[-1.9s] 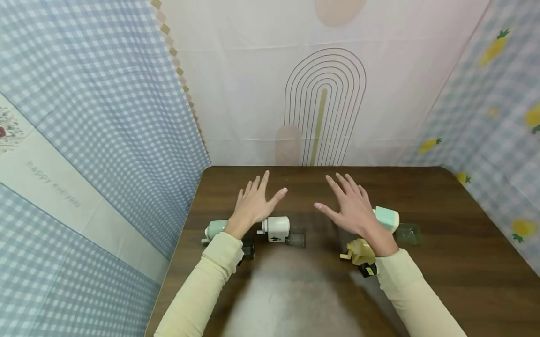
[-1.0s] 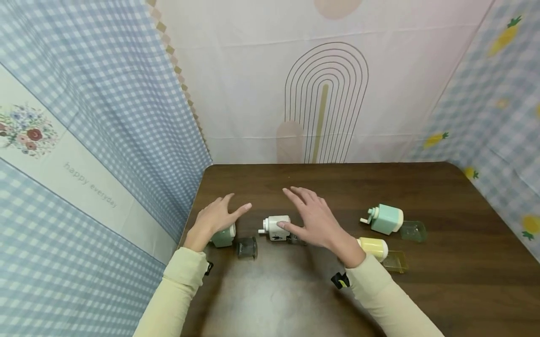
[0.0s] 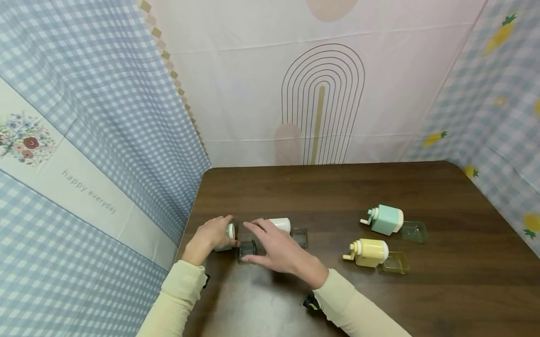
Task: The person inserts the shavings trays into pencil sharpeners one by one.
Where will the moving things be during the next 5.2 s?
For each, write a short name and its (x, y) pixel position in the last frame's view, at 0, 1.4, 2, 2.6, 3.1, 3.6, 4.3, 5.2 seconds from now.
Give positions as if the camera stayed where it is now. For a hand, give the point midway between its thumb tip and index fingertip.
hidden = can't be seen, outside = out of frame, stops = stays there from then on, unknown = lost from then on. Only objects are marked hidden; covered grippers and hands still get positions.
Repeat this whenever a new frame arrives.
dark translucent shavings tray: (247, 250) (244, 250) (243, 245) (242, 241) (241, 240) (240, 239) stops

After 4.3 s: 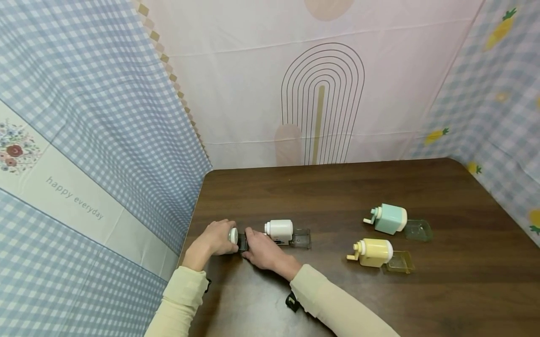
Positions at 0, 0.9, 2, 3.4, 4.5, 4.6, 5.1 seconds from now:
left hand: (237, 239) (238, 238) (238, 237) (239, 237) (248, 218) (254, 215) (277, 203)
right hand: (245, 245) (238, 246) (236, 245) (236, 241) (258, 238) (264, 233) (287, 218)

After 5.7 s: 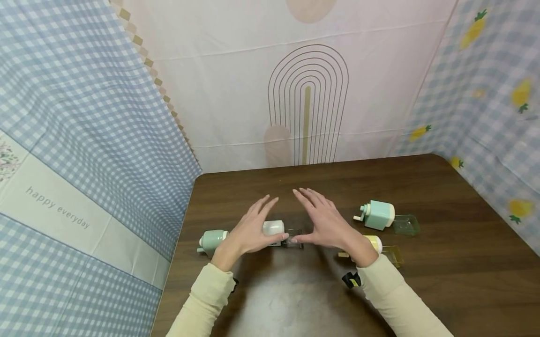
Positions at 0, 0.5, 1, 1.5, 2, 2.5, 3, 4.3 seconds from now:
left hand: (284, 215) (288, 224) (281, 231) stops
right hand: (295, 215) (294, 222) (299, 233) (298, 235) (293, 233) (294, 234) (290, 237) (285, 239)

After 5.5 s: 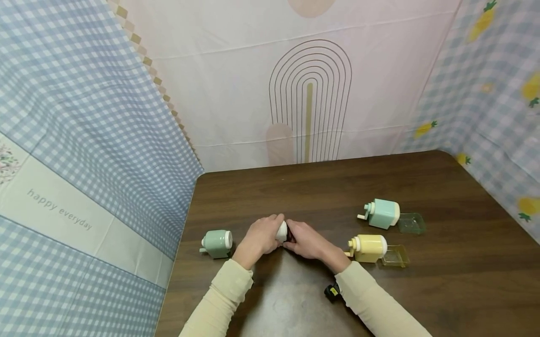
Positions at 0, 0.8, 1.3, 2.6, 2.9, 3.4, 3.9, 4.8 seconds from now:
left hand: (283, 233) (290, 227) (295, 201) (347, 215) (362, 232) (382, 242) (378, 248) (377, 250)
right hand: (285, 237) (296, 228) (310, 211) (369, 212) (382, 227) (393, 249) (396, 255) (387, 258)

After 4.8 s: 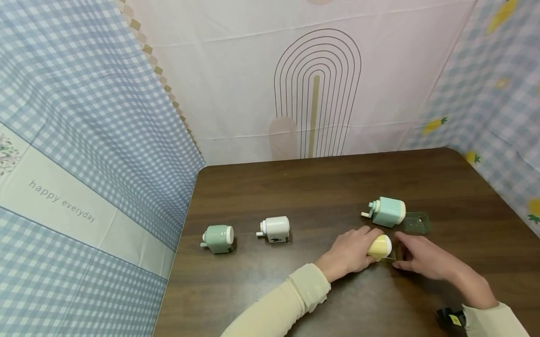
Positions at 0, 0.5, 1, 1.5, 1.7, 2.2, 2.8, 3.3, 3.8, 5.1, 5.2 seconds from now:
left hand: (382, 248) (381, 248) (381, 247) (382, 247) (381, 246) (380, 247) (385, 246) (375, 223) (358, 202) (370, 199) (376, 198)
right hand: (392, 257) (390, 257) (388, 256) (384, 254) (382, 253) (377, 253) (377, 251) (379, 234) (375, 221) (388, 207) (392, 207)

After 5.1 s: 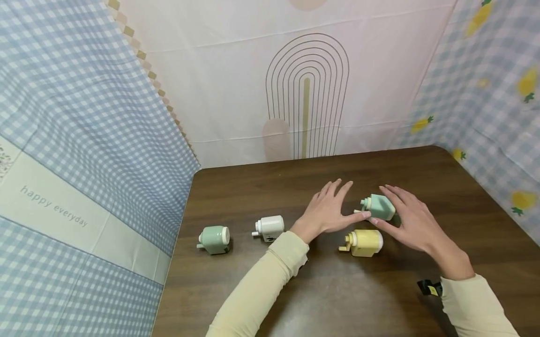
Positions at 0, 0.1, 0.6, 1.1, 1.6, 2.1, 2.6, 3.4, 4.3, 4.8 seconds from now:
left hand: (361, 196) (367, 195) (388, 200) (389, 205) stops
right hand: (378, 203) (382, 203) (399, 206) (403, 214) (406, 217) (402, 217) (398, 215) (393, 214) stops

